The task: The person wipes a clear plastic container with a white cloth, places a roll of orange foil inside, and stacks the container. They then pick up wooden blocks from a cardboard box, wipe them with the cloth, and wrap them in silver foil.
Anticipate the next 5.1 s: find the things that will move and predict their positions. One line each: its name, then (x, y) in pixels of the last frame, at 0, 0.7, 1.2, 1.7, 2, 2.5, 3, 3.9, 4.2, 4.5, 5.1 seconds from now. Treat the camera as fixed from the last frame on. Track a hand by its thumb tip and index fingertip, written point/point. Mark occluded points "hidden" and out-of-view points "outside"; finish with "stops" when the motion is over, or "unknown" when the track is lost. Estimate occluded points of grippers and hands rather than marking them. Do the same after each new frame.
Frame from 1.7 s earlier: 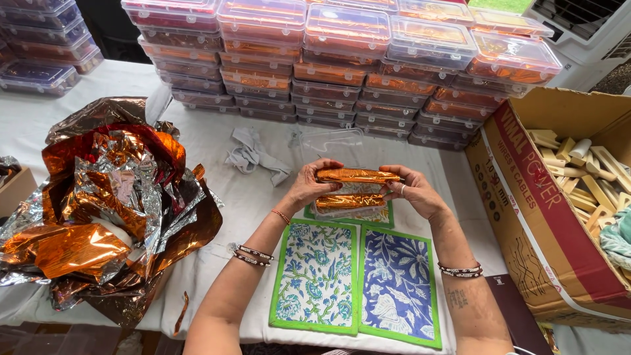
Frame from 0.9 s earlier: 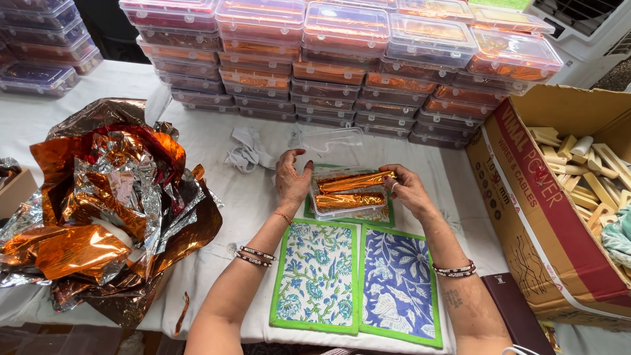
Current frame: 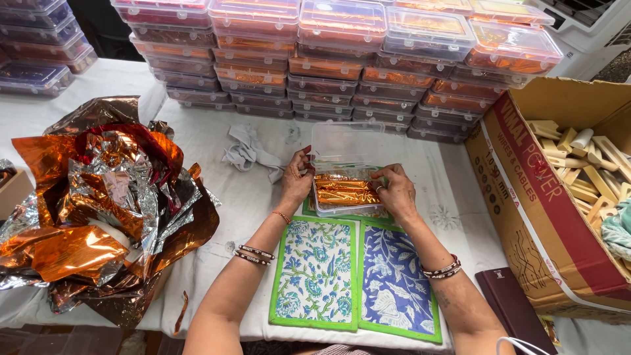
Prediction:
clear plastic container with hinged lid: (346, 190) (348, 190) (349, 189) (350, 182) (357, 168) (353, 164) (351, 160) (352, 156) (348, 150) (335, 83) outside
orange foil-wrapped roll: (345, 186) (348, 185) (349, 185) (350, 177) (356, 161) (353, 158) (351, 154) (353, 148) (349, 142) (338, 75) outside
left hand: (314, 169)/(311, 149) (330, 185)/(327, 163) (331, 180)/(328, 164) (327, 174)/(319, 156) (335, 173)/(320, 155) (331, 171)/(319, 153) (328, 167)/(317, 149) (333, 173)/(316, 149) (325, 164)/(313, 144) (295, 104)/(285, 87) outside
right hand: (374, 183)/(373, 176) (376, 176)/(378, 172) (376, 177)/(377, 173) (377, 173)/(380, 160) (390, 166)/(392, 155) (386, 170)/(384, 158) (380, 174)/(385, 155) (375, 176)/(387, 152) (378, 174)/(385, 154) (370, 176)/(371, 160) (359, 187)/(361, 172)

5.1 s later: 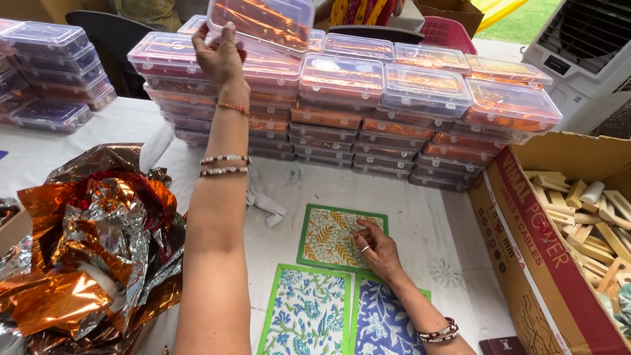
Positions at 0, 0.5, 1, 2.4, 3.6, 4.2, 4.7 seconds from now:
clear plastic container with hinged lid: (261, 22) (236, 31) (242, 28) (222, 21) (221, 34) hidden hidden
orange foil-wrapped roll: (266, 13) (239, 28) hidden hidden hidden hidden hidden
left hand: (231, 23)/(215, 25) (217, 29)/(195, 28) (279, 50)/(268, 27) (262, 48)/(256, 26) (395, 177)/(404, 149) (359, 252)/(357, 230) (354, 260)/(354, 243)
right hand: (357, 239)/(360, 221) (354, 241)/(355, 226) (355, 240)/(355, 226) (356, 239)/(355, 229) (358, 238)/(356, 232) (364, 245)/(359, 239) (363, 247)/(359, 239)

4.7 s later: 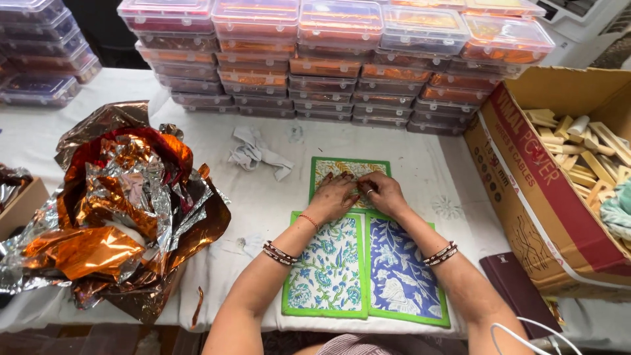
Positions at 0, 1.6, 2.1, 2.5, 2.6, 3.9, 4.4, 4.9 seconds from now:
green patterned cloth: (617, 212) outside outside outside outside hidden hidden outside
left hand: (357, 197)/(356, 183) (366, 190)/(367, 176) (360, 189)/(361, 176) stops
right hand: (364, 184)/(361, 178) outside unknown

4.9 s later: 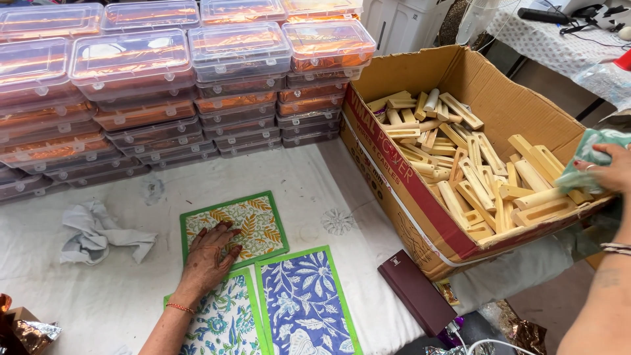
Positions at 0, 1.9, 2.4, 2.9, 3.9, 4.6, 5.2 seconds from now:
green patterned cloth: (596, 163) hidden hidden (592, 235) (527, 268) stops

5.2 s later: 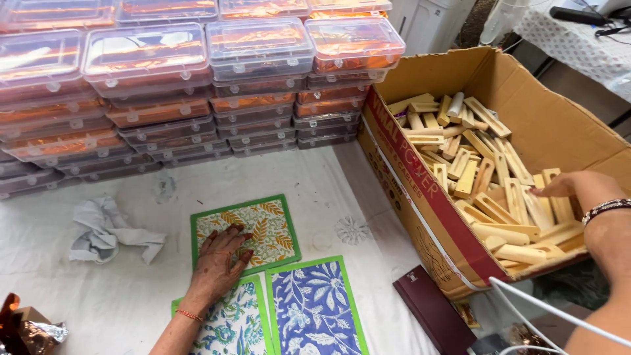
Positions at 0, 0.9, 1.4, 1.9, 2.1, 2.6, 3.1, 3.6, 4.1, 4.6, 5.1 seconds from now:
slotted wooden block: hidden hidden hidden hidden hidden hidden hidden hidden (471, 115) (466, 128) (470, 119)
slotted wooden block: hidden hidden hidden hidden hidden hidden hidden hidden (465, 136) (462, 152) (462, 147)
right hand: (540, 184)/(548, 189) (454, 195)/(455, 200) (497, 184)/(489, 173) (502, 183)/(514, 186) (515, 208)/(502, 194) (483, 212)/(492, 182) (436, 200)/(444, 167) (427, 190)/(428, 178) (480, 154)/(481, 140) (481, 162)/(477, 135) (481, 157)/(478, 137)

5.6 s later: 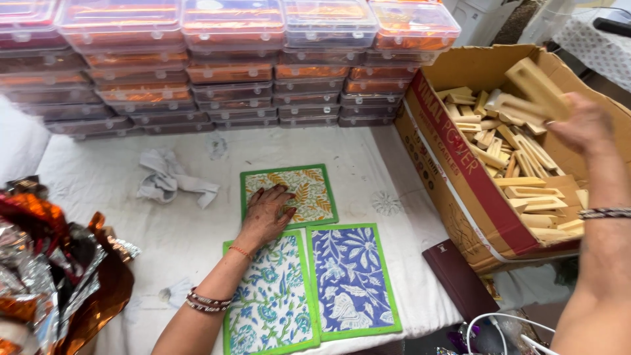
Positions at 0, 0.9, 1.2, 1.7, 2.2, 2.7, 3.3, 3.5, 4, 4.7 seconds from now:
slotted wooden block: (538, 88) (338, 196) (329, 180) stops
slotted wooden block: (525, 107) (347, 216) (354, 209) (354, 209) (354, 209) (354, 209) (354, 209) (354, 209) (354, 209) hidden
rounded pale wooden block: hidden hidden hidden hidden (518, 179) (552, 155) (564, 104) (497, 104) (354, 201) (350, 211)
left hand: (293, 211)/(293, 196) (287, 205)/(282, 182) (291, 208)/(287, 189) (290, 211)/(288, 198) (294, 212)/(291, 199) (296, 212)/(293, 197) (296, 211)/(293, 197) (296, 211)/(293, 196) (296, 209)/(293, 193) (296, 206)/(293, 188)
right hand: (538, 125)/(560, 104) (359, 204)/(356, 175) (479, 133)/(482, 118) (508, 192)/(506, 189) (505, 186)/(513, 186) (570, 140)/(566, 142) (574, 119)/(565, 122) (537, 119)/(534, 120) (379, 185)/(374, 180) (356, 226)/(353, 202)

